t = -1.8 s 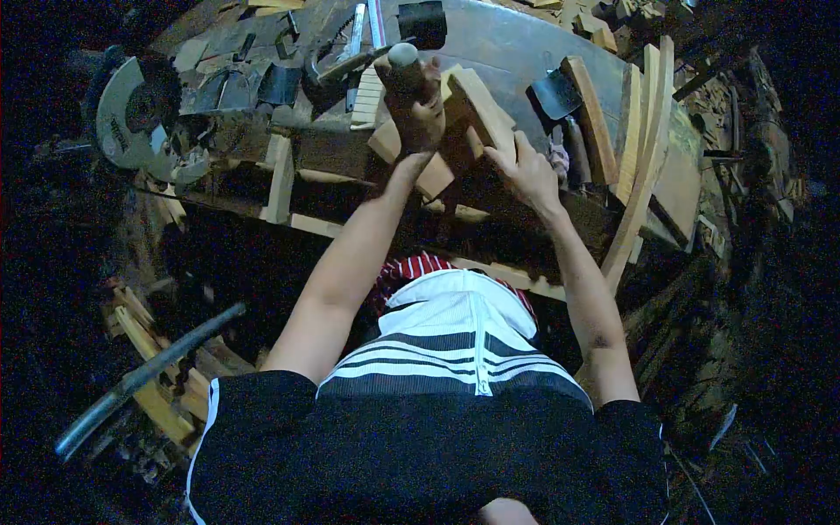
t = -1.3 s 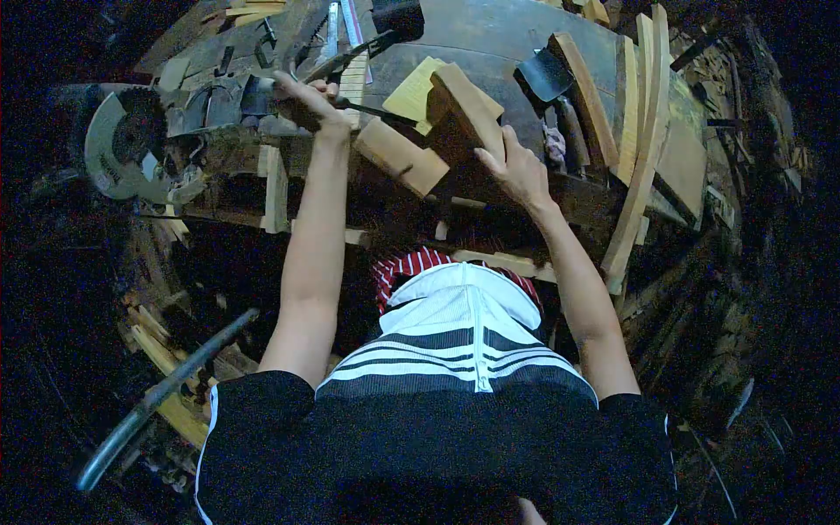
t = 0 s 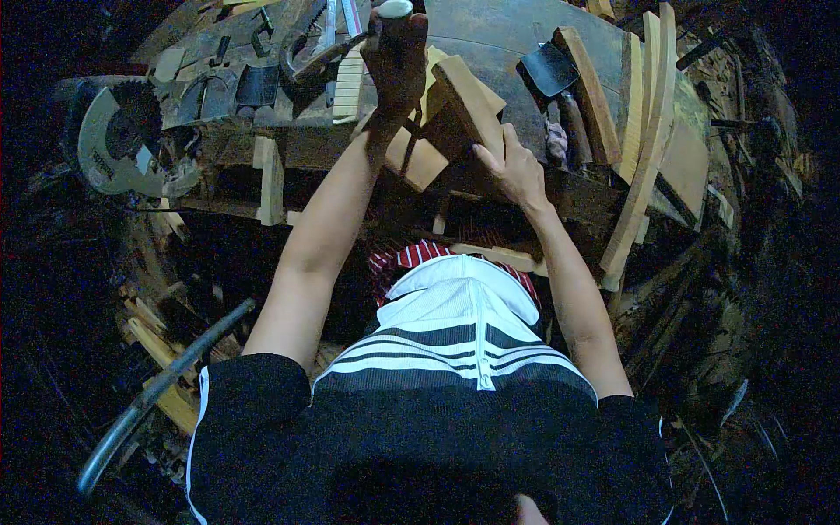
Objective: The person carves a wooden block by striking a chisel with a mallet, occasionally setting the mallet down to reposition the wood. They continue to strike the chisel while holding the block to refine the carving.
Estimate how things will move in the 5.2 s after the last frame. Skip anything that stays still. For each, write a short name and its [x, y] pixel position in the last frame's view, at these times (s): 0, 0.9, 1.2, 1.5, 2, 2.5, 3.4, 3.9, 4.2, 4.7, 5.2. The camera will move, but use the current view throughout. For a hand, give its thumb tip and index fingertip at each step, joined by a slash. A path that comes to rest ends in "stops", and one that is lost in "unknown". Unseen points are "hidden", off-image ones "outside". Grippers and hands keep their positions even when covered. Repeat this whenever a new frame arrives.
chisel with wooden handle: [400, 39] [399, 41] [398, 44] [404, 56] [411, 74] [412, 78] [335, 78] [319, 110] [286, 89] [423, 98] [317, 43]
thick wooden stick mallet: [474, 108] [474, 108] [474, 108] [487, 93] [431, 26] [441, 42] [472, 104] [471, 102] [467, 108] [534, 123] [486, 123]
yellow rectangular wooden block: [430, 84] [430, 84] [430, 84] [430, 84] [430, 84] [430, 84] [430, 84] [416, 79] [423, 74] [448, 83] [430, 100]
left hand: [409, 21]/[407, 22] [404, 33]/[408, 34] [400, 26]/[390, 25] [436, 32]/[417, 48] [441, 66]/[424, 47] [440, 73]/[433, 54] [324, 41]/[331, 60] [271, 94]/[293, 103] [286, 56]/[289, 50] [443, 114]/[471, 80] [322, 19]/[336, 23]
right hand: [476, 147]/[503, 134] [475, 147]/[502, 135] [475, 148]/[502, 135] [487, 125]/[507, 116] [448, 100]/[481, 59] [453, 106]/[477, 64] [474, 143]/[504, 124] [475, 143]/[501, 129] [472, 148]/[496, 134] [527, 156]/[537, 154] [485, 164]/[510, 152]

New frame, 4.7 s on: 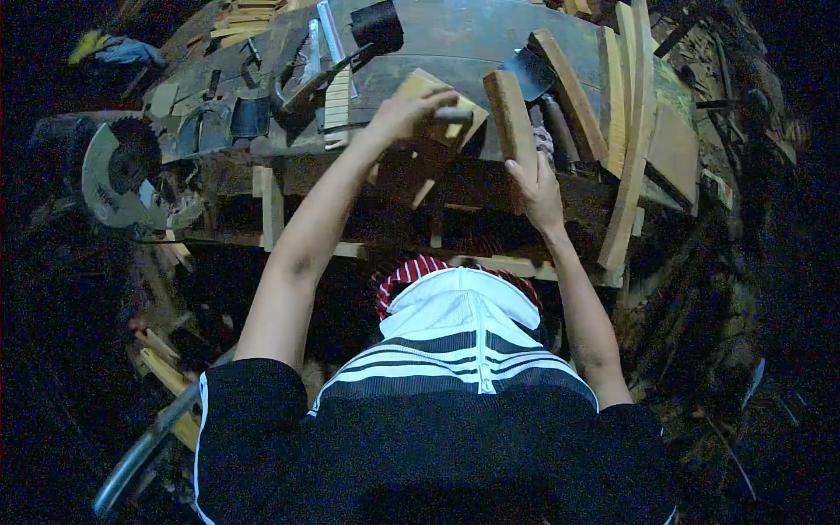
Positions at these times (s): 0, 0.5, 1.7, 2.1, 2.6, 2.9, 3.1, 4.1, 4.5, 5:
chisel with wooden handle: [407, 117] [300, 74] [331, 85] [340, 87] [352, 81] [348, 81] [352, 83] [320, 87] [345, 82] [361, 71]
thick wooden stick mallet: [514, 129] [468, 134] [466, 135] [470, 136] [390, 80] [410, 86] [383, 77] [471, 144] [471, 145] [465, 117]
yellow rectangular wooden block: [428, 100] [418, 119] stops
left hand: [427, 130]/[450, 94] [302, 51]/[316, 53] [304, 53]/[289, 59] [326, 61]/[303, 58] [369, 66]/[347, 63] [368, 74]/[351, 65] [370, 73]/[357, 66] [314, 67]/[329, 69] [332, 61]/[345, 70] [377, 69]/[377, 77]
right hand: [510, 162]/[521, 158] [472, 174]/[495, 160] [472, 176]/[494, 162] [474, 171]/[494, 160] [368, 97]/[373, 62] [349, 104]/[361, 63] [354, 108]/[369, 68] [484, 185]/[506, 163] [481, 186]/[504, 167] [475, 157]/[495, 139]

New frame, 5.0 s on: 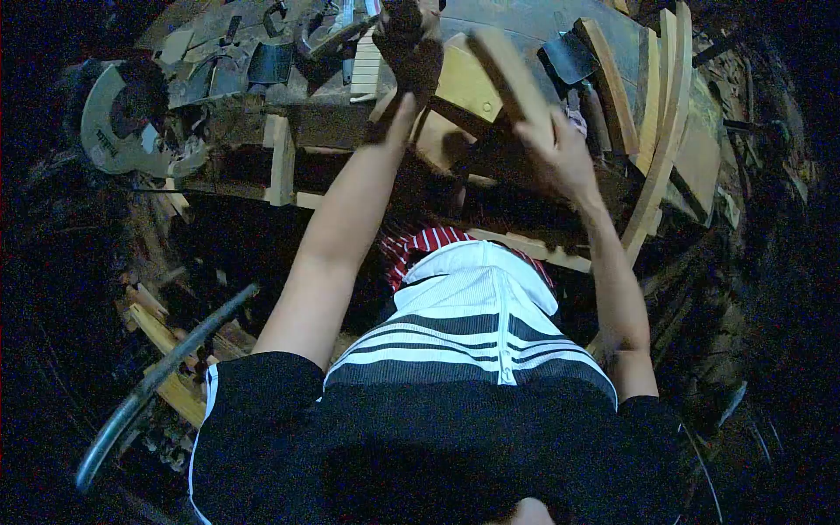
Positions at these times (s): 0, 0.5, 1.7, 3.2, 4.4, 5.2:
chisel with wooden handle: [407, 24] [421, 36] [374, 34] [458, 19] [455, 26] [469, 65]
thick wooden stick mallet: [514, 87] [461, 0] [515, 117] [548, 132] [546, 130] [497, 6]
left hand: [425, 24]/[423, 32] [440, 34]/[428, 27] outside/[365, 8] [475, 16]/outside [479, 9]/[465, 9] [492, 43]/[482, 38]
right hand: [522, 128]/[540, 114] [461, 49]/outside [519, 157]/[540, 144] [550, 159]/[547, 154] [548, 158]/[549, 151] [531, 73]/[558, 35]

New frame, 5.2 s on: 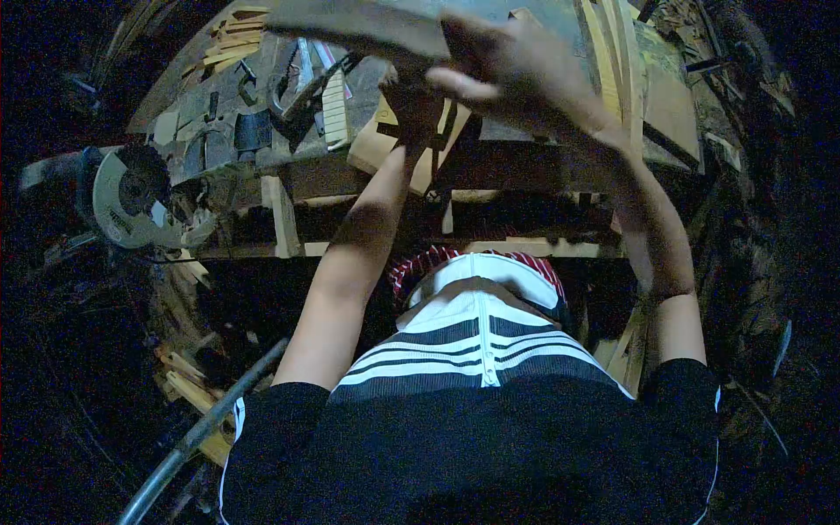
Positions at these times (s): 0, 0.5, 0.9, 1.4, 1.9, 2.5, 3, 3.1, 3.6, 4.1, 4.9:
chisel with wooden handle: [412, 89] [408, 78] [406, 86] [338, 106] [363, 73] [404, 67] stops
thick wooden stick mallet: [387, 33] [454, 36] [469, 65] [477, 118] [492, 116] [510, 131] stops
left hand: [425, 63]/[416, 61] [425, 69]/[420, 71] [431, 66]/[420, 72] [323, 74]/[332, 89] [351, 45]/[364, 60] [429, 36]/[418, 47] [427, 39]/[419, 50] [428, 38]/[422, 52] [425, 44]/[413, 53] stops
right hand: [434, 76]/[451, 34] [430, 80]/[441, 30] [480, 107]/[500, 88] [491, 142]/[491, 132] [507, 138]/[498, 139] [522, 153]/[517, 156] stops

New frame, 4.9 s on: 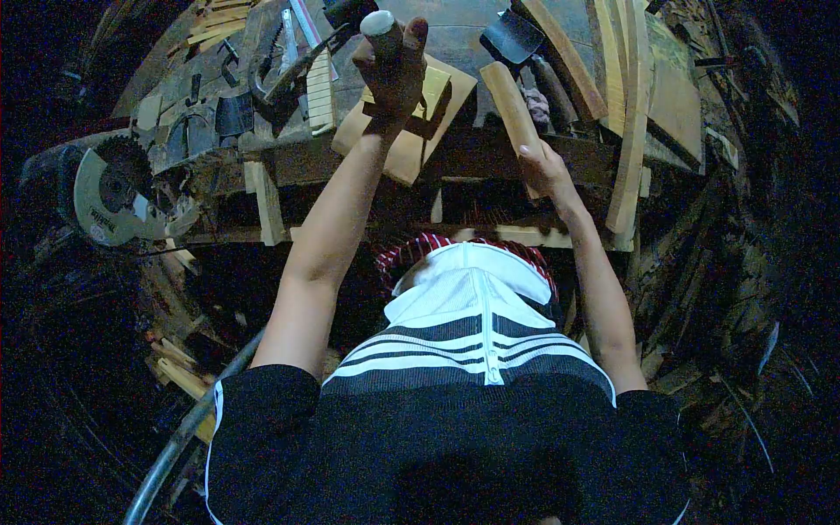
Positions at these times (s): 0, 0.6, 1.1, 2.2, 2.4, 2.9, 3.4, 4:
chisel with wooden handle: [391, 54] [446, 75] [451, 97] [367, 86] [366, 103] [360, 108] [386, 17] [393, 23]
thick wooden stick mallet: [514, 121] [611, 50] [532, 31] [527, 103] [529, 98] [533, 100] [553, 102] [549, 102]
yellow rectangular wooden block: [428, 92] [428, 92] [428, 92] [428, 92] [387, 87] [401, 101] stops
left hand: [415, 25]/[404, 32] [487, 62]/[469, 58] [503, 98]/[484, 83] [397, 87]/[416, 50] [393, 109]/[415, 67] [423, 101]/[389, 62] outside [414, 4]/[401, 6]
right hand: [523, 148]/[519, 147] [562, 99]/[555, 71] [536, 135]/[563, 76] [524, 145]/[535, 137] [528, 140]/[538, 132] [530, 143]/[537, 140] [547, 140]/[551, 135] [544, 136]/[548, 132]

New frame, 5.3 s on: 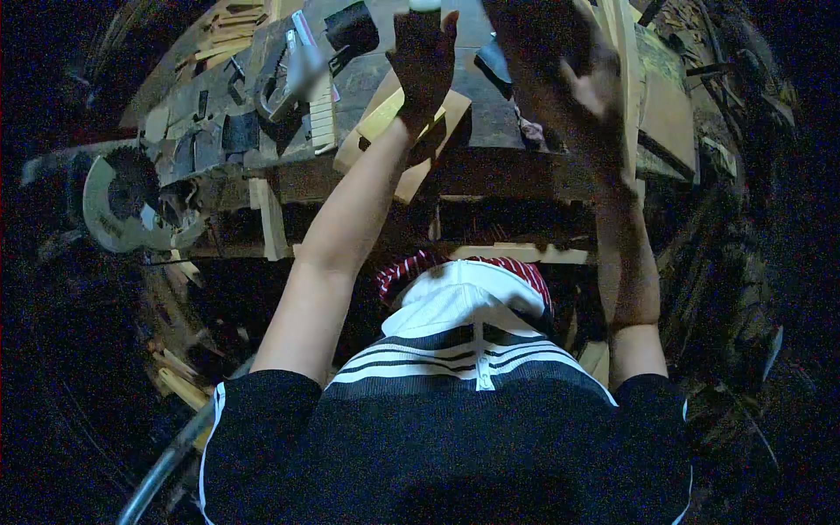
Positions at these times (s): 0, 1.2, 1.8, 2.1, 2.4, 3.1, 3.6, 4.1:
chisel with wooden handle: [424, 33] [427, 63] [368, 53] [467, 93] [496, 126] [470, 100] [465, 90] [459, 87]
thick wooden stick mallet: [541, 46] [464, 13] [559, 130] [553, 126] [560, 139] [551, 135] [547, 109] [488, 40]
left hand: [448, 23]/[427, 26] [450, 46]/[436, 25] [371, 25]/[360, 22] [508, 90]/[484, 75] [536, 127]/[529, 102] [525, 91]/[504, 83] [502, 71]/[489, 70] [496, 63]/[482, 61]
right hand: [508, 51]/[516, 17] [487, 69]/[502, 34] [559, 163]/[564, 156] [554, 158]/[555, 154] [553, 160]/[556, 155] [546, 158]/[550, 156] [546, 138]/[554, 133] [522, 90]/[532, 46]

